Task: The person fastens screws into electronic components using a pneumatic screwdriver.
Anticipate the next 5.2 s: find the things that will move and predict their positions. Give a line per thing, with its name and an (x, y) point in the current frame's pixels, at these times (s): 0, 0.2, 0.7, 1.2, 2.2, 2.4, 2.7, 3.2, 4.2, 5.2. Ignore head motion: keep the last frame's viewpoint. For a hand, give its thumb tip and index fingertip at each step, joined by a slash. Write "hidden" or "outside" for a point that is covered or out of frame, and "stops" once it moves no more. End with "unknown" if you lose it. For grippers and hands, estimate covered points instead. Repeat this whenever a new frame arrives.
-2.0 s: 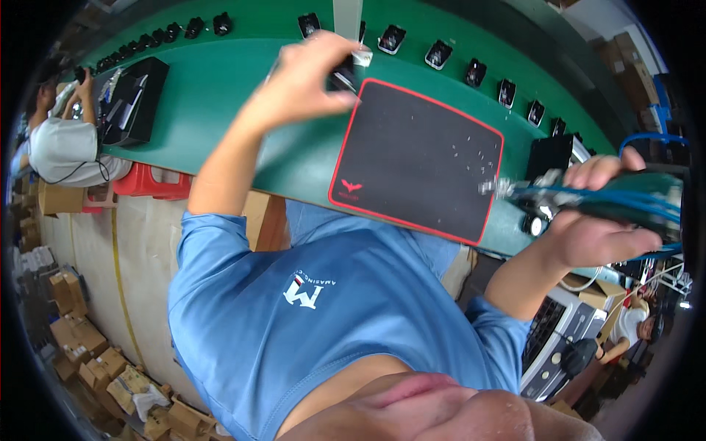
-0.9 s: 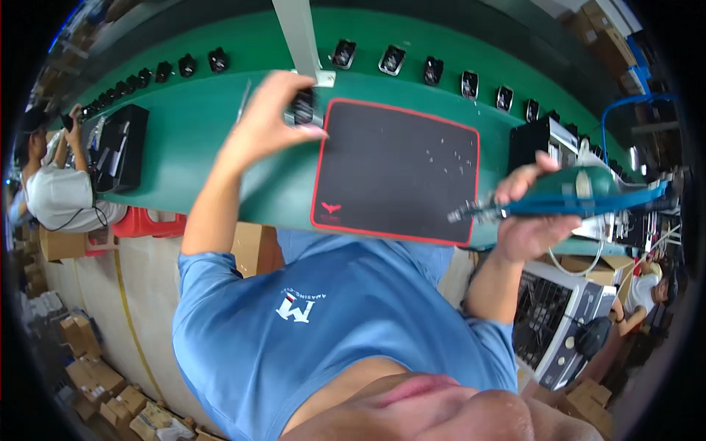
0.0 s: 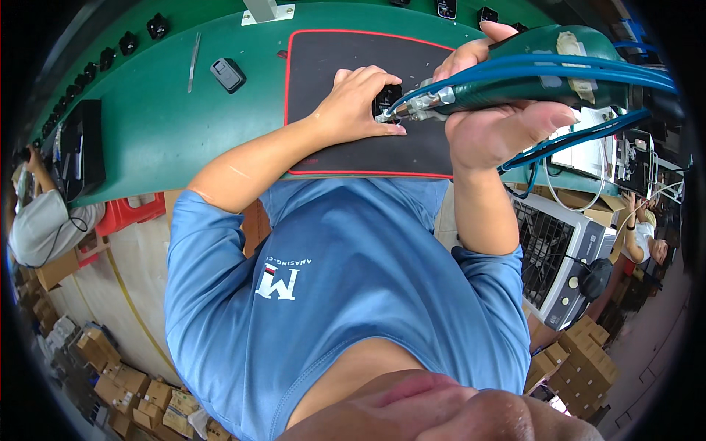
green pneumatic screwdriver with blue hoses: (529, 73) (525, 75) (548, 53) (540, 49) (528, 48) (516, 50) (520, 49) (527, 45) (536, 44) (531, 46)
right hand: (581, 153)/(484, 25) (566, 149)/(473, 33) (640, 190)/(569, 2) (647, 137)/outside (623, 109)/outside (597, 116)/(477, 2) (619, 125)/outside (630, 116)/outside (628, 97)/outside (638, 119)/outside

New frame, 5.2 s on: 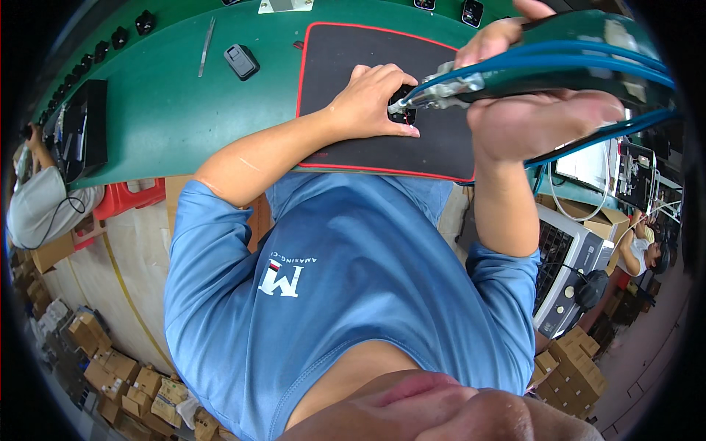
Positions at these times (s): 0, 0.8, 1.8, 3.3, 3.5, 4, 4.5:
green pneumatic screwdriver with blue hoses: (552, 61) (517, 57) (593, 136) (595, 71) (575, 63) (570, 75) (585, 70)
small black electronic component: (403, 106) (401, 108) (146, 15) stops
small black electronic component: hidden (222, 1) outside (395, 99) stops
left hand: (414, 136)/(414, 86) (412, 137)/(412, 88) (224, 16)/outside (417, 132)/(423, 77) stops
right hand: (646, 139)/outside (570, 128)/(473, 18) (624, 183)/(573, 87) unknown

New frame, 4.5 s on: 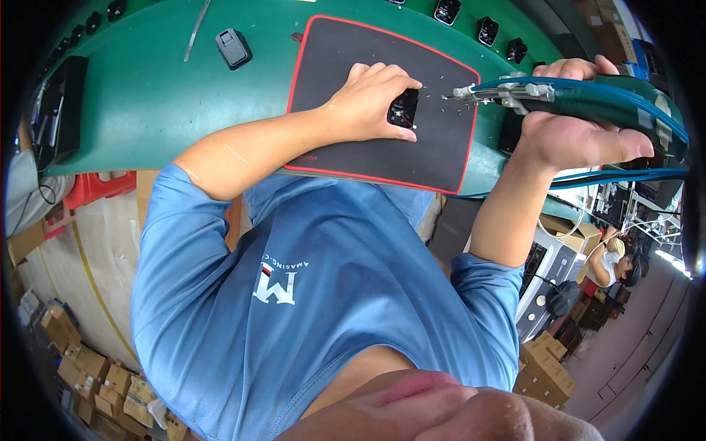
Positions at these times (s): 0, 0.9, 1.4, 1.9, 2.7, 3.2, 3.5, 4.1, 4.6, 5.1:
green pneumatic screwdriver with blue hoses: (590, 105) (566, 116) (553, 115) (561, 89) (537, 85) (608, 148) (590, 159) (594, 172) (570, 111) (558, 116)
small black electronic component: (403, 108) (404, 106) (405, 106) (403, 109) (402, 107) outside outside outside stops
small black electronic component: outside outside outside outside outside outside outside outside (386, 105) (390, 109)
left hand: (407, 138)/(419, 86) (409, 139)/(420, 85) (409, 138)/(419, 86) (405, 140)/(417, 89) (406, 141)/(414, 84) (211, 8)/outside (171, 1)/outside outside (393, 141)/(407, 87) (398, 144)/(410, 89)
right hand: (642, 174)/(591, 53) (612, 203)/(561, 58) (601, 198)/(544, 58) (619, 192)/(551, 26) (583, 169)/(516, 36) (641, 207)/(601, 93) (615, 206)/(575, 110) (611, 221)/(577, 120) (607, 175)/(525, 66) (594, 204)/(541, 58)

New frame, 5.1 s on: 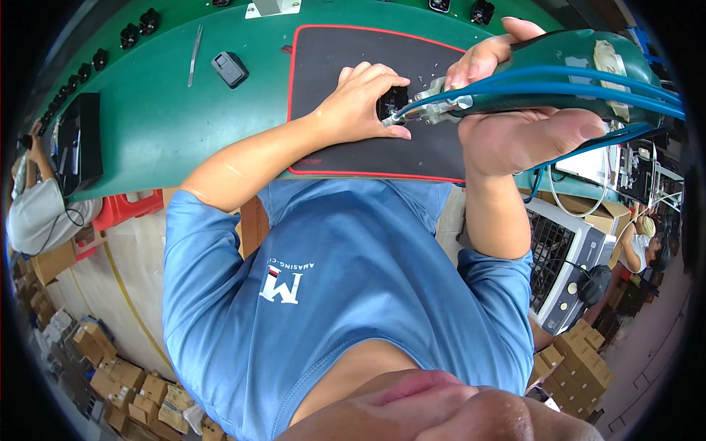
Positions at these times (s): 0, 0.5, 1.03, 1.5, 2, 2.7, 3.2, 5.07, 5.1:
green pneumatic screwdriver with blue hoses: (546, 79) (532, 68) (547, 79) (531, 70) (532, 50) (510, 30) (586, 111) (553, 106) (553, 107)
small black electronic component: (393, 105) (391, 104) (391, 103) (390, 103) (391, 108) (383, 105) (158, 15) (172, 5) (172, 5)
small black electronic component: outside outside outside outside outside outside outside (407, 115) (406, 115)
left hand: (403, 138)/(406, 82) (403, 139)/(391, 104) (401, 139)/(405, 97) (401, 136)/(404, 88) (403, 140)/(401, 89) (395, 136)/(396, 84) (172, 23)/outside (401, 147)/(414, 102) (401, 147)/(414, 101)
right hand: (605, 172)/(512, 20) (596, 129)/(480, 14) (611, 182)/(515, 19) (595, 169)/(500, 30) (628, 124)/outside (574, 90)/outside (624, 164)/(556, 59) (606, 171)/(516, 38) (605, 175)/(519, 39)

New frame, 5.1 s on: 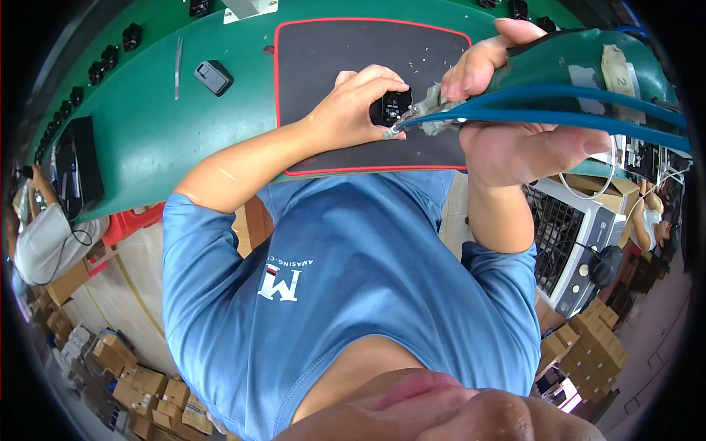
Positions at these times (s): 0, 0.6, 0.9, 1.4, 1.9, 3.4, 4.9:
green pneumatic screwdriver with blue hoses: (552, 87) (554, 92) (551, 91) (550, 94) (583, 72) (643, 85) (599, 53)
small black electronic component: (392, 108) (391, 109) (391, 108) (390, 107) (389, 109) (346, 95) (120, 49)
small black electronic component: (200, 7) (200, 7) (200, 7) (200, 7) (200, 7) (200, 7) (381, 82)
left hand: (397, 137)/(406, 89) (397, 139)/(408, 93) (397, 139)/(408, 93) (398, 136)/(405, 90) (395, 136)/(405, 88) (359, 120)/(379, 59) (393, 119)/(403, 41)
right hand: (613, 162)/(508, 14) (613, 196)/(511, 26) (615, 190)/(510, 25) (612, 184)/(507, 33) (666, 159)/outside unknown

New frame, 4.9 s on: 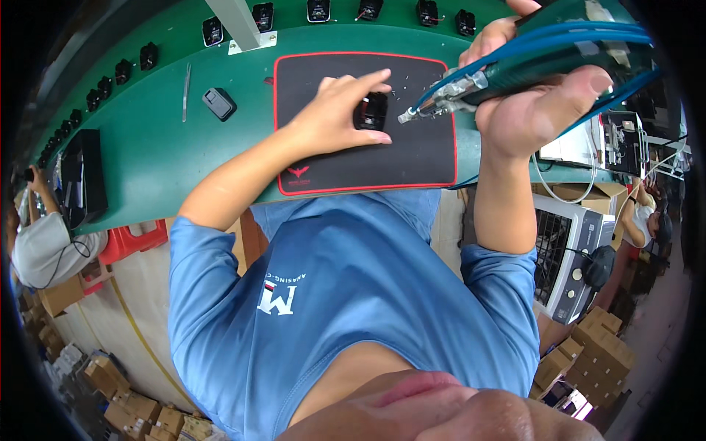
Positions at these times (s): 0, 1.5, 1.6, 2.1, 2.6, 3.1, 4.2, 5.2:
green pneumatic screwdriver with blue hoses: (546, 57) (501, 73) (504, 74) (553, 74) (485, 63) (468, 57) (558, 88) (543, 59)
small black electronic component: (371, 111) (378, 125) (380, 125) (378, 127) (380, 131) (376, 129) (149, 54) (149, 54)
small black electronic component: (213, 31) (213, 31) (213, 31) (213, 31) (213, 31) (213, 31) (180, 48) (380, 123)
left hand: (382, 145)/(389, 73) (390, 154)/(393, 103) (392, 154)/(395, 102) (391, 153)/(392, 108) (392, 159)/(397, 104) (390, 154)/(390, 109) (180, 68)/(203, 31) (388, 147)/(393, 95)
right hand: (631, 115)/outside (597, 118)/(472, 21) (584, 124)/(473, 27) (630, 111)/outside (578, 117)/(453, 16) (548, 119)/(430, 27) (599, 130)/(527, 48) (614, 126)/(504, 8)

